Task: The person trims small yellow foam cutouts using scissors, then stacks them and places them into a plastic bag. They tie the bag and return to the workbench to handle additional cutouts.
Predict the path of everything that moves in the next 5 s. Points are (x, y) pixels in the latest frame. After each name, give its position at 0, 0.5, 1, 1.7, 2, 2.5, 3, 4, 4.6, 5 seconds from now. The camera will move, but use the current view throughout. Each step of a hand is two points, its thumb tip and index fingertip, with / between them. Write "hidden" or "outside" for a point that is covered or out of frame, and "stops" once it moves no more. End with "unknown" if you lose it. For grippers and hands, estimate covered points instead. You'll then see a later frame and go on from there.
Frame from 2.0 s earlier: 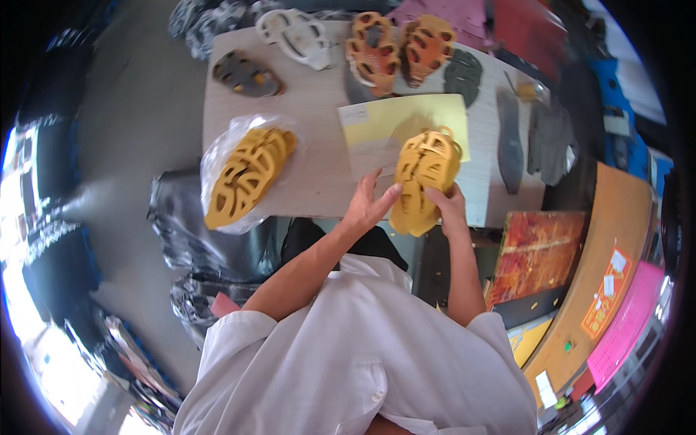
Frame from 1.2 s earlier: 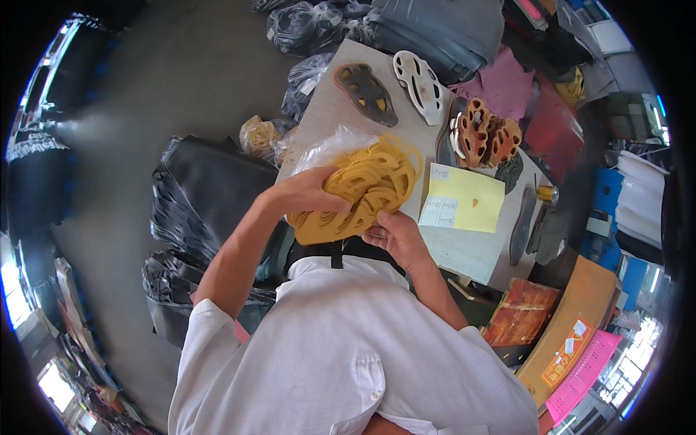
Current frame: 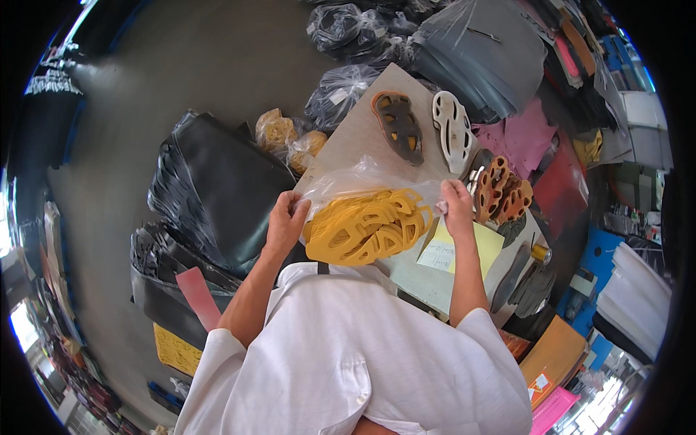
stack of yellow foam cutouts: (364, 226) (364, 226) (358, 231) (396, 334) (409, 376) (361, 255) (372, 249) stops
clear plastic bag: (364, 204) (361, 209) (363, 226) (387, 303) (386, 304) (367, 267) (367, 234) (367, 241) (359, 239) (355, 238)
left hand: (305, 203)/(301, 200) (287, 222)/(290, 213) (309, 285)/(307, 259) (227, 373)/(202, 312) (222, 368)/(236, 319) (269, 265)/(304, 203) (367, 217)/(376, 225) (376, 225)/(385, 235) (363, 244)/(378, 226) (363, 245)/(385, 225)
right hand: (443, 184)/(440, 187) (433, 198)/(439, 182) (462, 242)/(469, 215) (531, 299)/(535, 294) (522, 327)/(518, 323) (482, 361)/(495, 328) (383, 258)/(388, 252) (406, 232)/(407, 208) (382, 267)/(373, 247) (372, 230)/(367, 211)

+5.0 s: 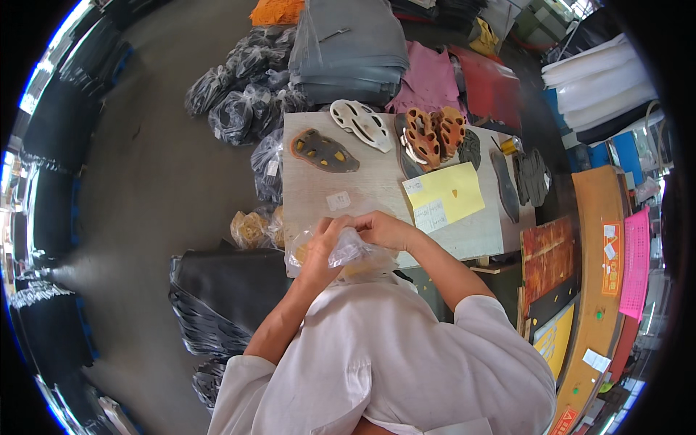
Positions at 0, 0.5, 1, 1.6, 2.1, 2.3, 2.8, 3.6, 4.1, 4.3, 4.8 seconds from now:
clear plastic bag: (345, 250) (346, 249) (344, 244) (349, 243) (346, 240) (346, 239) (346, 240) (354, 238) (348, 239) (351, 239) (349, 245)
left hand: (354, 251)/(355, 223) (356, 256)/(358, 233) (345, 274)/(346, 267) (352, 239)/(359, 245) (366, 249)/(362, 235) (358, 246)/(355, 238) (368, 246)/(364, 240) (359, 246)/(363, 243) (367, 245)/(368, 246) (360, 244)/(361, 239) (347, 268)/(344, 253)
right hand: (355, 236)/(341, 226) (366, 233)/(357, 228) (379, 231)/(367, 221) (384, 231)/(378, 223) (373, 243)/(379, 248) (372, 237)/(381, 248) (374, 227)/(381, 242) (386, 226)/(388, 232) (386, 236)/(389, 231) (388, 223)/(387, 223) (395, 224)/(391, 214)

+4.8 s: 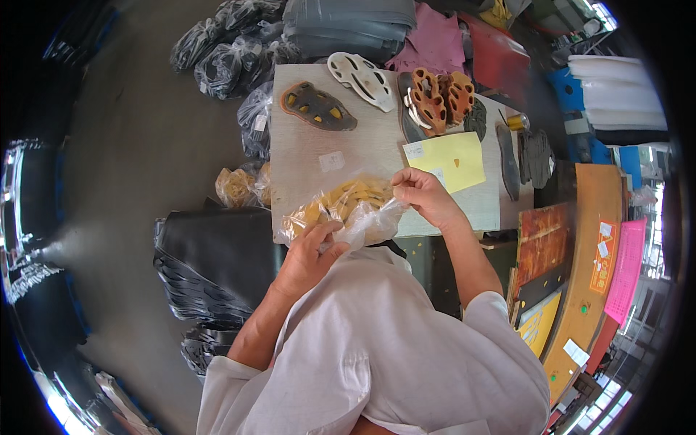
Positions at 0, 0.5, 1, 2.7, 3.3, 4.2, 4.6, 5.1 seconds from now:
left hand: (341, 242)/(337, 224) (351, 231)/(355, 215) (345, 241)/(341, 234) (358, 259)/(348, 245) (316, 291)/(309, 299) (371, 199)/(366, 197) (342, 233)/(334, 231) (322, 245)/(316, 250)
right hand: (396, 195)/(392, 182) (387, 201)/(377, 188) (398, 191)/(396, 185) (400, 200)/(390, 197) (412, 186)/(408, 183) (393, 205)/(379, 187) (400, 183)/(389, 177) (397, 203)/(400, 205)

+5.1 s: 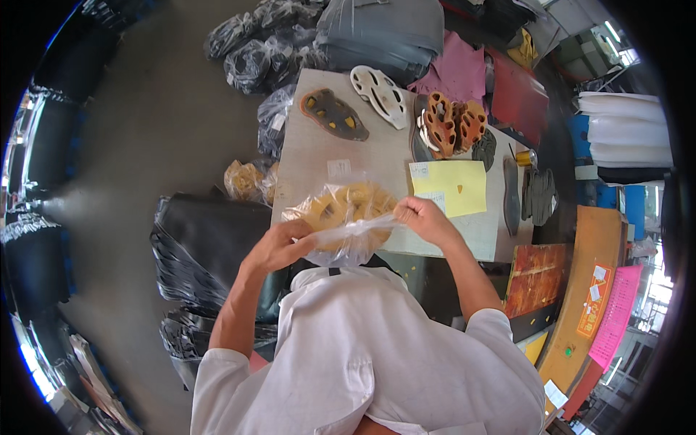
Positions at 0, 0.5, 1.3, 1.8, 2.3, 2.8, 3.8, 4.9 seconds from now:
stack of yellow foam cutouts: (345, 214) (345, 214) (352, 218) (341, 210) (356, 210) (375, 188) (388, 164) (375, 158)
clear plastic bag: (345, 220) (346, 225) (328, 208) (321, 204) (331, 209) (349, 182) (376, 153) (376, 153)
left hand: (315, 241)/(309, 245) (300, 232)/(296, 243) (353, 190)/(347, 207) (357, 189)/(338, 173) (361, 195)/(355, 203) (376, 165)/(376, 177) (399, 124)/(397, 121) (275, 309)/(277, 302)
right hand: (393, 213)/(397, 217) (404, 229)/(417, 231) (360, 242)/(357, 243) (345, 236)/(333, 233) (344, 240)/(332, 238) (371, 213)/(361, 208) (390, 203)/(377, 204) (348, 373)/(347, 367)

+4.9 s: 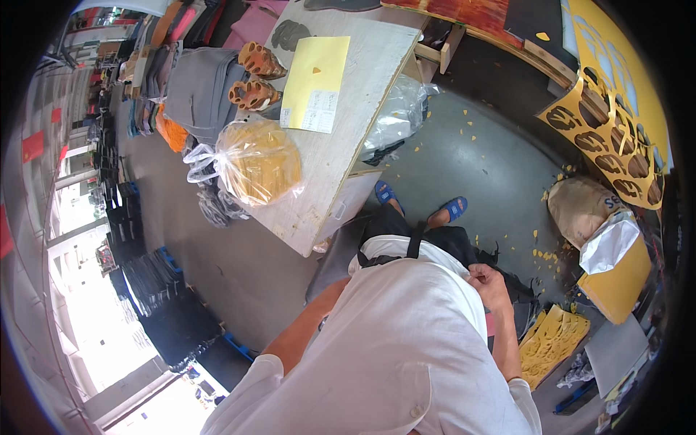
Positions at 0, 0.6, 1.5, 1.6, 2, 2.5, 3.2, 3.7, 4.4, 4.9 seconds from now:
left hand: (356, 291)/(360, 284) (364, 224)/(362, 226) (382, 194)/(386, 194) (382, 193)/(385, 194) (383, 198)/(383, 200) (387, 202)/(387, 199) (345, 157)/(349, 156) (316, 137)/(324, 141) (330, 138)/(338, 142) (335, 143)/(340, 145)
right hand: (469, 275)/(470, 269) (478, 246)/(479, 241) (481, 227)/(483, 227) (482, 227)/(484, 226) (485, 234)/(486, 234) (481, 242)/(482, 242) (476, 231)/(472, 238) (474, 229)/(469, 234) stops

